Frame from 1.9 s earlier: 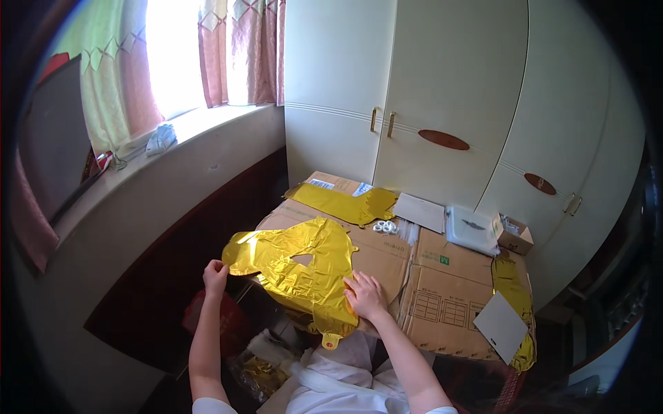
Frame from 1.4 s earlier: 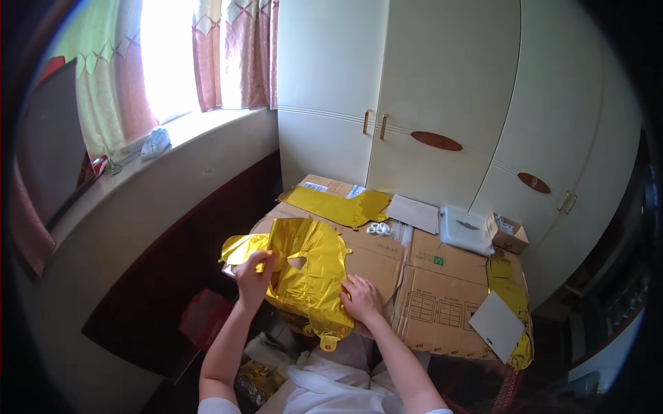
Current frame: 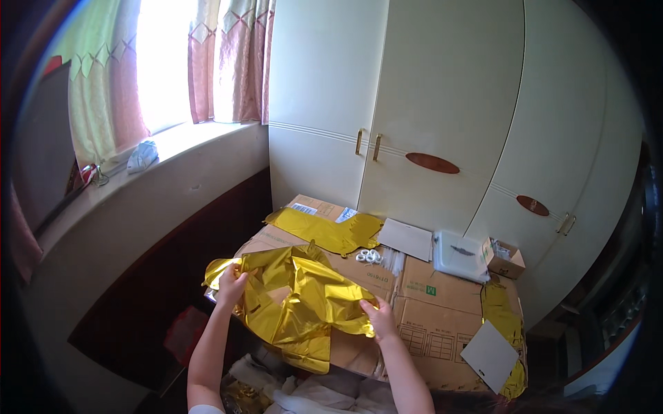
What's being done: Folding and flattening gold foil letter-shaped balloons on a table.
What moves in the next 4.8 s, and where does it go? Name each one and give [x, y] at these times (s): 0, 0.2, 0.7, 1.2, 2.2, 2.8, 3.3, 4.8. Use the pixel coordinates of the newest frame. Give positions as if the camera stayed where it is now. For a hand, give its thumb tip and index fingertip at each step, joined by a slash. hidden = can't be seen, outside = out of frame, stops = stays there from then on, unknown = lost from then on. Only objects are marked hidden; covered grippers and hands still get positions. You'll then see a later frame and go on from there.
gold foil letter A balloon: [311, 295] [324, 297] [369, 313] [411, 315] [419, 330] [433, 321] stops
gold foil letter A balloon: [259, 295] [258, 294] [271, 303] [276, 284] [279, 297] [286, 263] stops
grey cardboard sheet: [490, 356] [490, 356] [490, 356] [490, 356] [490, 356] [490, 356] [515, 359] [276, 297]
left hand: [246, 273]/[240, 268] [234, 273]/[226, 269] [224, 273]/[216, 269] [221, 270]/[213, 265] [270, 290]/[267, 265] [309, 317]/[313, 293] [369, 353]/[384, 336] [235, 298]/[241, 293]
right hand: [360, 301]/[359, 294] [383, 302]/[382, 296] [443, 326]/[443, 322] [473, 352]/[473, 348] [470, 375]/[481, 366] [484, 398]/[498, 382] [531, 387]/[532, 383] [486, 365]/[489, 360]

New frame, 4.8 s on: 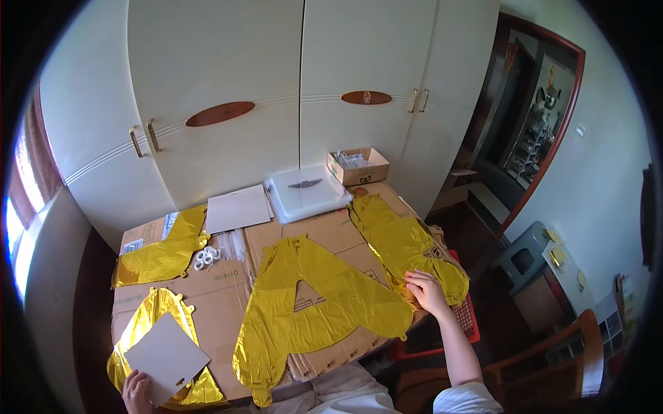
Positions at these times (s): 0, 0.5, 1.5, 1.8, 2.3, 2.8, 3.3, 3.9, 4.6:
gold foil letter balloon: [409, 250] [409, 250] [423, 203] [444, 151] [375, 192] [330, 295] [323, 303] [310, 309] [310, 309]
left hand: [146, 385]/[145, 377] [252, 323]/[265, 315] [394, 263]/[396, 249] [394, 263]/[395, 249] [328, 204]/[357, 214] [276, 249]/[274, 241] [279, 257]/[267, 237] [294, 313]/[284, 281] [295, 310]/[288, 286]
right hand: [407, 285]/[407, 278] [419, 262]/[415, 265] [464, 179]/[462, 181] [477, 119]/[476, 121] [387, 246]/[382, 241] [328, 359]/[324, 354] [334, 327]/[332, 311] [342, 308]/[341, 289] [344, 305]/[347, 287]

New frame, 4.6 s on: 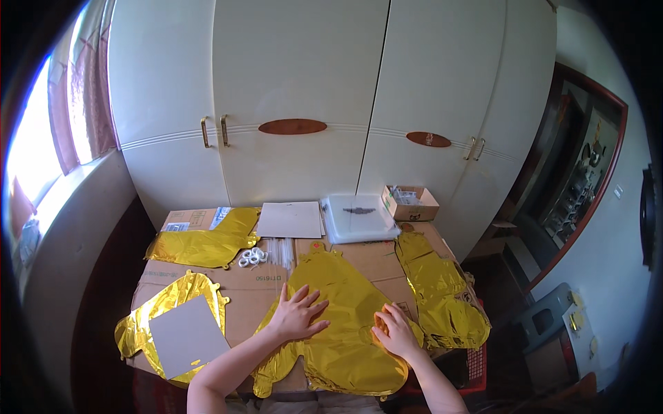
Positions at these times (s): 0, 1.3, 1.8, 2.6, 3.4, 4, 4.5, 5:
left hand: [327, 324]/[325, 301] [326, 328]/[327, 305] [327, 326]/[328, 300] [206, 258]/[213, 255] [219, 264]/[218, 258] [211, 250]/[210, 252] [209, 249]/[208, 251] [210, 253]/[208, 245]
right hand: [373, 329]/[379, 313] [369, 330]/[373, 320] [368, 328]/[372, 316] [278, 292]/[273, 279] [229, 257]/[232, 254] [226, 263]/[225, 251] [223, 255]/[227, 253] [221, 255]/[222, 250]

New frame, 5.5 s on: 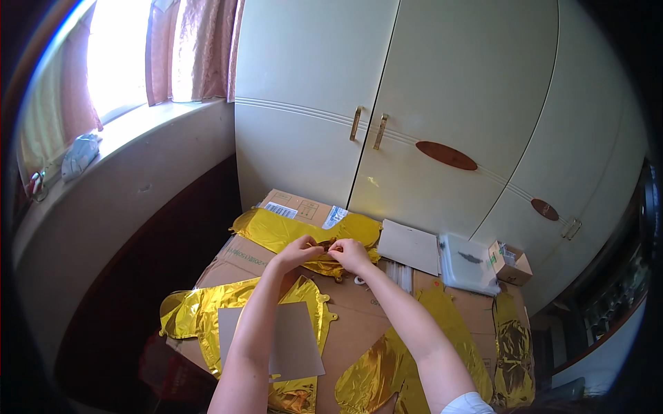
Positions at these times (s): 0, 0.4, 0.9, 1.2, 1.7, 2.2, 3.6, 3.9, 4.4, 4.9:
gold foil letter L balloon: [311, 236] [310, 234] [314, 234] [318, 210] [234, 155] [297, 173] [537, 292] [466, 372] [452, 374] [455, 371]
left hand: [317, 251]/[314, 245] [314, 250]/[310, 246] [314, 242]/[311, 241] [296, 206]/[295, 203] [198, 120]/[198, 113] [290, 135]/[284, 135] [459, 277]/[466, 267] [414, 329]/[435, 318] [399, 342]/[418, 335] [410, 349]/[416, 334]
right hand: [328, 252]/[331, 250] [323, 260]/[326, 253] [332, 265]/[348, 253] [331, 265]/[344, 242] [326, 264]/[342, 245] [333, 261]/[389, 209] [584, 310]/[584, 300] outside/[471, 409] outside outside

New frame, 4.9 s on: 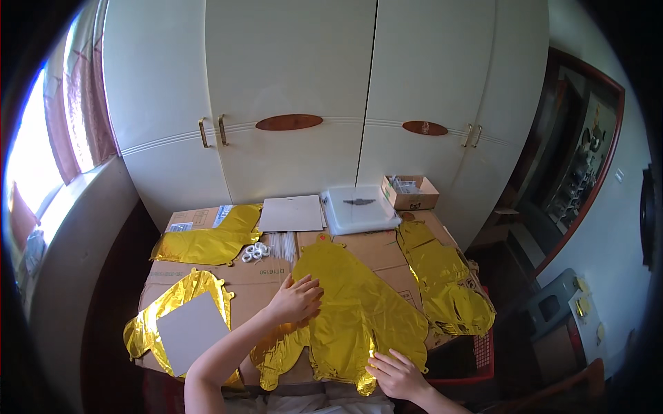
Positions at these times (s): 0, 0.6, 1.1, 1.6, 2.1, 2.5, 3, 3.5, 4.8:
left hand: [317, 304]/[320, 289] [350, 326]/[351, 300] [349, 328]/[353, 303] [350, 328]/[353, 304] [347, 328]/[351, 304] stops
right hand: [378, 376]/[370, 368] [388, 373]/[378, 363] [384, 376]/[375, 367] [386, 349]/[386, 340] [372, 293]/[379, 285] [372, 293]/[373, 281] [372, 289]/[375, 281] [369, 283]/[372, 286] [361, 308]/[356, 292]

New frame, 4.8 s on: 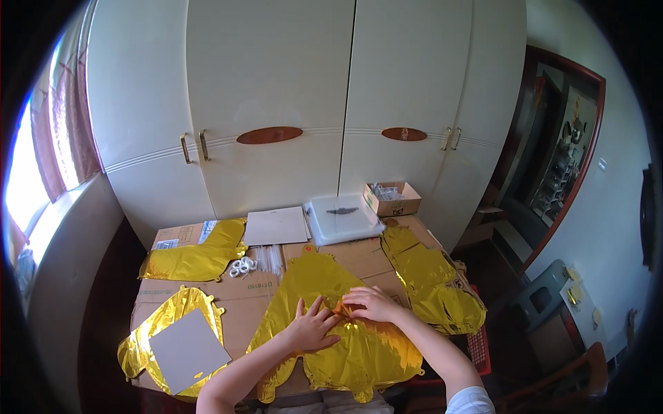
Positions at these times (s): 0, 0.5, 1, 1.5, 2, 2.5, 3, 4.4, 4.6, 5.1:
gold foil letter L balloon: [347, 329] [347, 331] [346, 331] [348, 330] [349, 330] [349, 330] [349, 330] [331, 326] [331, 326] [330, 333]
left hand: [338, 338]/[337, 315] [338, 338]/[334, 317] [335, 330]/[328, 312] [344, 325]/[346, 319] [343, 315]/[344, 300] [347, 323]/[341, 289] [346, 323]/[340, 290] unknown
right hand: [351, 316]/[345, 300] [350, 322]/[344, 293] [353, 325]/[342, 292] [355, 326]/[343, 291] [354, 327]/[344, 282] [354, 325]/[359, 284] [406, 386]/[396, 384] [343, 389]/[335, 369] [337, 392]/[329, 373] [378, 370]/[376, 359]

